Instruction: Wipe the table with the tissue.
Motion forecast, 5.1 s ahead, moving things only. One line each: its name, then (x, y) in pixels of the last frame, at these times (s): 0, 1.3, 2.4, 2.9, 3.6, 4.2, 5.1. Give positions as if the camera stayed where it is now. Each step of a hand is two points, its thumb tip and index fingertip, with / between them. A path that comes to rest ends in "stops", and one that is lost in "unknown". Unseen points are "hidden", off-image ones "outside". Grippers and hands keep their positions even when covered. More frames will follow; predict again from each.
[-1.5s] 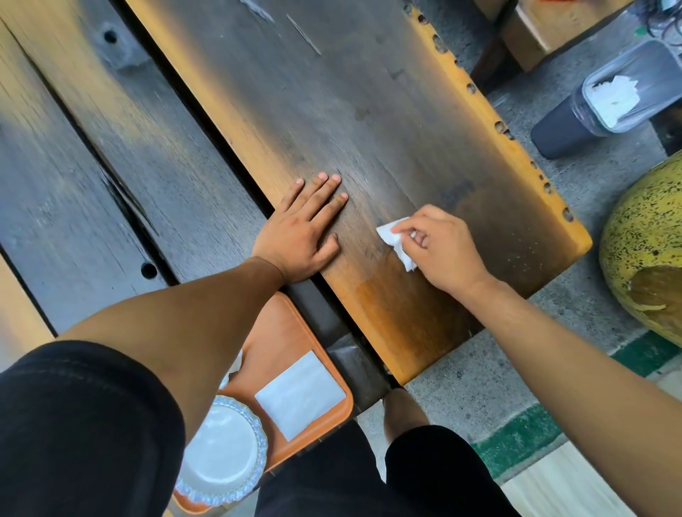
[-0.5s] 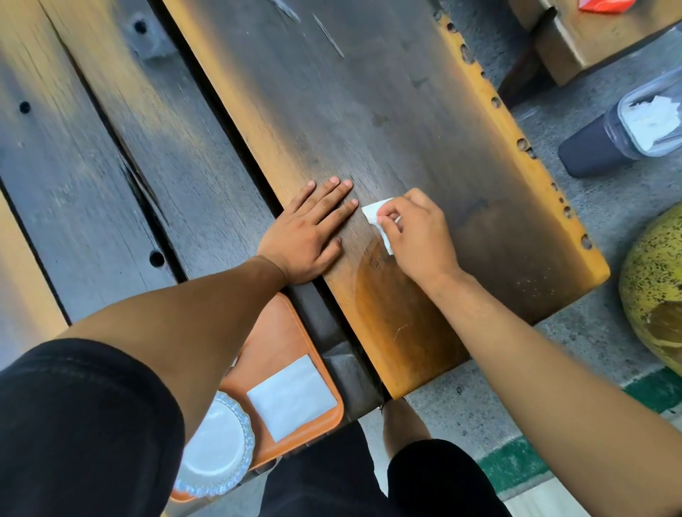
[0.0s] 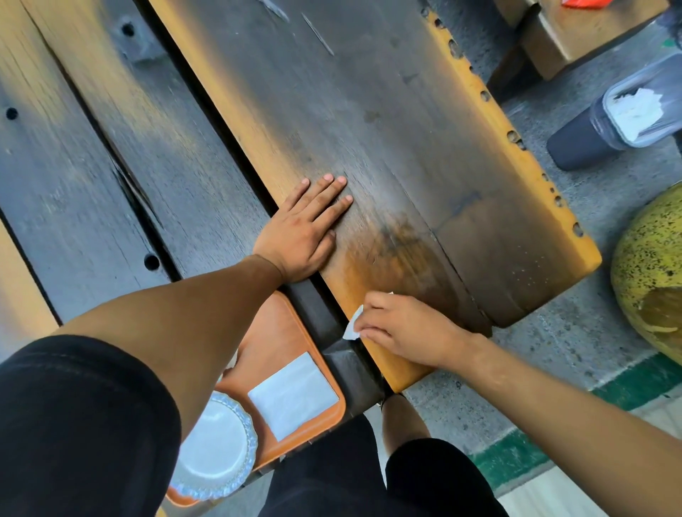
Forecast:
crumpled white tissue: (356, 323) (419, 318) (392, 331) (373, 276) (360, 228) (413, 293) (430, 227)
right hand: (365, 336)/(359, 333) (427, 329)/(424, 334) (404, 329)/(401, 334) (383, 284)/(378, 285) (362, 238)/(360, 240) (419, 292)/(414, 294) (436, 235)/(432, 237)

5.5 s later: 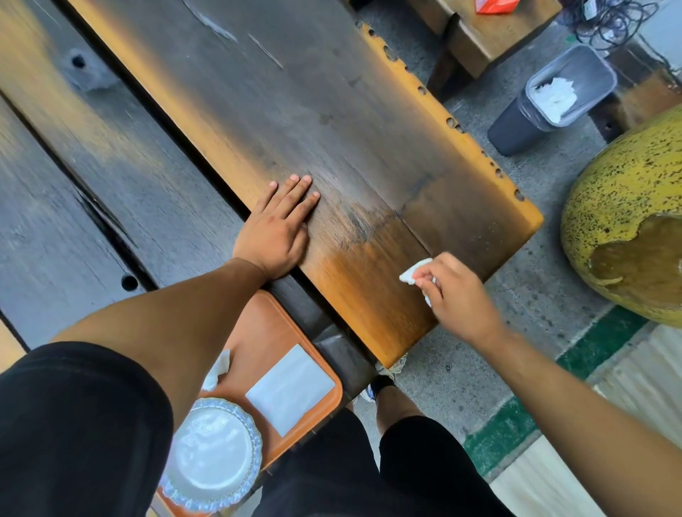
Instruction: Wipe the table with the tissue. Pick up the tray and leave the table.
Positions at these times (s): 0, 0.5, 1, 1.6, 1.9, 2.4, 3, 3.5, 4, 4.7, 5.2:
crumpled white tissue: (416, 275) (405, 292) (371, 348) (326, 319) (283, 318) (238, 327) (239, 328) stops
left hand: (303, 224)/(312, 191) (304, 224)/(313, 192) (306, 225)/(313, 193) (217, 256)/(217, 219) (185, 274)/(183, 235) (185, 275)/(183, 235) (185, 275)/(187, 238) (71, 348)/(59, 327) (127, 514)/(118, 489) outside outside
right hand: (421, 280)/(418, 281) (409, 294)/(405, 295) (375, 355)/(370, 356) (334, 328)/(325, 328) (288, 328)/(280, 324) (245, 334)/(238, 331) (238, 304)/(232, 298) (312, 293)/(290, 269) (357, 357)/(334, 324) (409, 465)/(392, 430) (403, 480)/(387, 455)

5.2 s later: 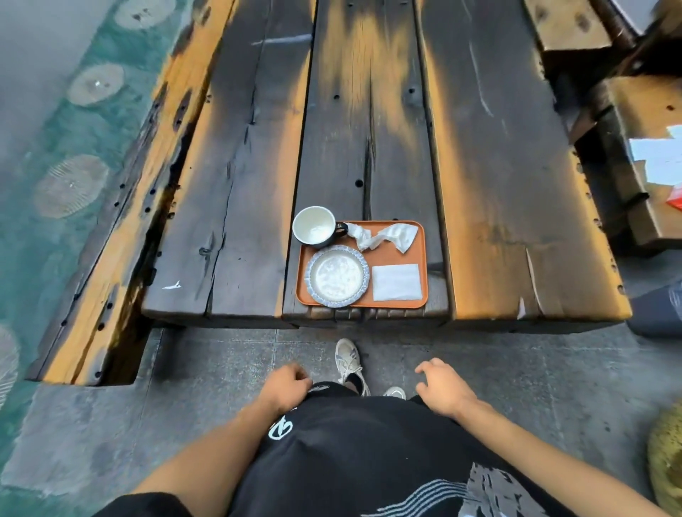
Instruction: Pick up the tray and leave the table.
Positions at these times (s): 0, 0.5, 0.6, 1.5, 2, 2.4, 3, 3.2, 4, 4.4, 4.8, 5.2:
crumpled white tissue: (397, 236) (397, 236) (397, 236) (397, 236) (397, 236) (400, 236) (399, 236) (398, 233) (383, 235) (376, 237) (369, 241) (353, 261)
crumpled white tissue: (363, 237) (363, 237) (363, 237) (363, 237) (363, 237) (361, 236) (361, 236) (360, 234) (343, 235) (335, 239) (328, 251) (312, 278)
orange tray: (362, 264) (362, 264) (362, 264) (362, 264) (362, 264) (363, 267) (363, 267) (363, 265) (346, 268) (340, 271) (338, 283) (330, 311)
flat folded white napkin: (396, 282) (396, 282) (396, 282) (396, 282) (396, 282) (397, 283) (397, 282) (397, 280) (381, 284) (375, 288) (377, 295) (372, 315)
blue-rimmed plate: (337, 276) (337, 276) (337, 276) (337, 276) (337, 276) (336, 277) (337, 277) (337, 277) (317, 279) (309, 285) (310, 304) (304, 339)
black mug with white interior: (314, 226) (314, 226) (314, 226) (314, 226) (314, 226) (314, 227) (313, 227) (313, 226) (292, 226) (282, 231) (272, 253) (254, 293)
left hand: (305, 383)/(307, 387) (289, 332)/(290, 339) (286, 323)/(288, 330) (293, 264)/(294, 266) (300, 255)/(302, 260) (302, 254)/(301, 258) (296, 254)/(298, 259) (296, 253)/(297, 258) (277, 261)/(271, 260) (267, 268)/(260, 266) (263, 294)/(256, 293) (255, 332)/(246, 339)
right hand: (422, 381)/(417, 369) (419, 346)/(416, 354) (419, 337)/(413, 346) (425, 264)/(431, 266) (418, 253)/(422, 258) (417, 253)/(422, 257) (418, 255)/(423, 259) (418, 253)/(422, 257) (406, 253)/(408, 259) (398, 256)/(402, 262) (391, 256)/(398, 261) (386, 269)/(388, 279)

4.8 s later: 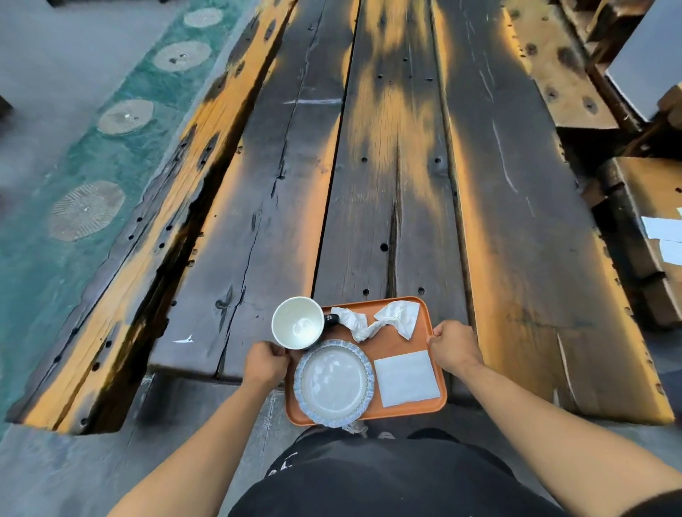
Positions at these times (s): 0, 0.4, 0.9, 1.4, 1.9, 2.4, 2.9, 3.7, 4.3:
crumpled white tissue: (399, 317) (381, 337) (344, 354) (274, 383) (182, 432) (83, 476) outside outside outside
crumpled white tissue: (355, 324) (337, 353) (301, 380) (236, 421) (146, 480) outside outside outside outside
orange tray: (363, 359) (353, 391) (326, 416) (269, 450) (184, 504) outside outside outside outside
flat folded white napkin: (406, 378) (400, 401) (374, 415) (316, 435) (228, 479) (140, 512) (67, 506) outside outside
blue-rimmed plate: (334, 383) (326, 422) (301, 457) (251, 501) outside outside outside outside outside
black mug with white interior: (298, 323) (276, 366) (237, 413) (170, 477) outside outside outside outside outside
left hand: (282, 364)/(277, 365) (271, 408)/(263, 419) (236, 459)/(237, 471) outside outside outside outside outside outside
right hand: (421, 335)/(428, 341) (415, 349)/(418, 360) (384, 358)/(385, 371) (314, 373)/(319, 385) (224, 418)/(227, 427) (139, 444)/(143, 451) (53, 448)/(56, 456) outside outside

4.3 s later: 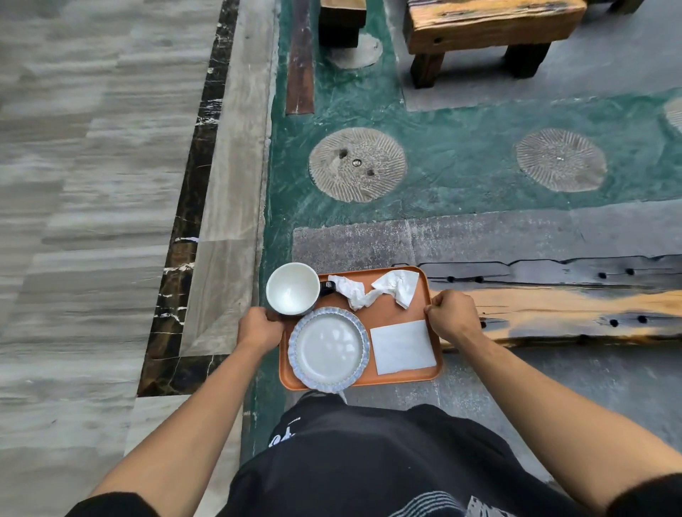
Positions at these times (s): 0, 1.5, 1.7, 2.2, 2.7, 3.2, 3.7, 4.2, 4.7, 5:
crumpled white tissue: (397, 286) (356, 126) (356, 111) (346, 78) (339, 46) (347, 23) outside outside outside outside
crumpled white tissue: (353, 292) (323, 132) (325, 116) (318, 81) (312, 48) (322, 25) outside outside outside outside
orange tray: (359, 327) (328, 156) (329, 139) (318, 101) (311, 67) (321, 42) (344, 5) outside outside outside
flat folded white napkin: (403, 346) (359, 165) (358, 148) (343, 110) (332, 76) (341, 50) (364, 12) outside outside outside
blue-rimmed plate: (328, 350) (304, 168) (305, 150) (296, 110) (290, 74) (301, 47) (326, 11) outside outside outside
black mug with white interior: (293, 289) (278, 127) (281, 110) (280, 75) (278, 40) (290, 16) outside outside outside outside
left hand: (283, 324)/(280, 326) (269, 157)/(268, 159) (270, 139)/(271, 142) (270, 95)/(267, 96) (264, 59)/(264, 57) (277, 36)/(277, 34) (301, 2)/outside outside outside outside
right hand: (430, 308)/(431, 318) (382, 140)/(383, 147) (382, 125)/(383, 132) (367, 95)/(367, 100) (358, 67)/(358, 71) (365, 39)/(365, 42) (385, 3)/(386, 8) outside outside outside

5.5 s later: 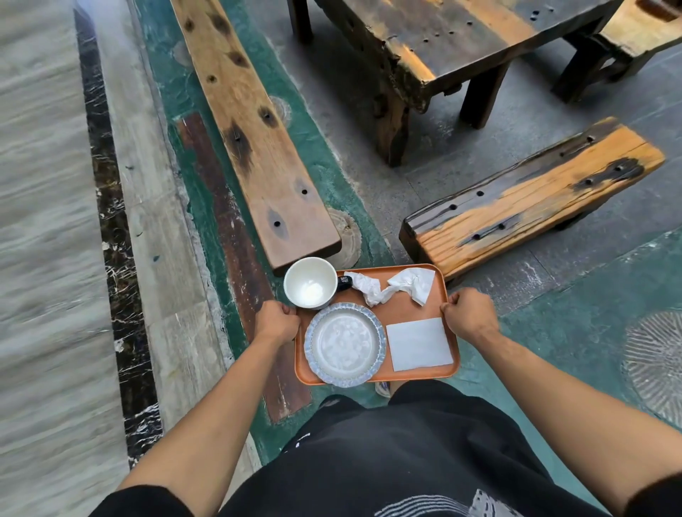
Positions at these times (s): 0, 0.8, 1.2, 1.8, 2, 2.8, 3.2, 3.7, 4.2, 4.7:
crumpled white tissue: (413, 282) (412, 180) (396, 135) (377, 91) (376, 76) (405, 24) (413, 5) outside outside outside
crumpled white tissue: (367, 288) (375, 189) (361, 141) (345, 97) (345, 82) (376, 27) (385, 4) outside outside outside
orange tray: (375, 324) (382, 217) (367, 166) (349, 119) (351, 102) (377, 45) (380, 23) (383, 4) (396, 1) (411, 3)
flat folded white napkin: (419, 344) (421, 227) (399, 176) (378, 128) (378, 110) (403, 53) (401, 32) (394, 16) (400, 14) (416, 19)
blue-rimmed plate: (345, 344) (357, 233) (342, 179) (325, 130) (328, 113) (356, 52) (358, 27) (362, 4) outside outside
black mug with white interior: (310, 282) (325, 187) (316, 137) (304, 91) (305, 77) (340, 20) outside outside outside outside
left hand: (290, 324)/(291, 324) (308, 224)/(310, 220) (302, 167)/(302, 166) (289, 125)/(288, 120) (292, 107)/(292, 103) (325, 44)/(325, 40) (333, 15)/(333, 5) outside outside outside
right hand: (447, 306)/(449, 317) (442, 199)/(444, 206) (423, 154)/(424, 161) (401, 108)/(400, 112) (401, 90)/(399, 96) (425, 39)/(426, 42) (427, 28)/(427, 29) (425, 20)/(421, 22) (433, 21)/(426, 21) (447, 25)/(442, 24)

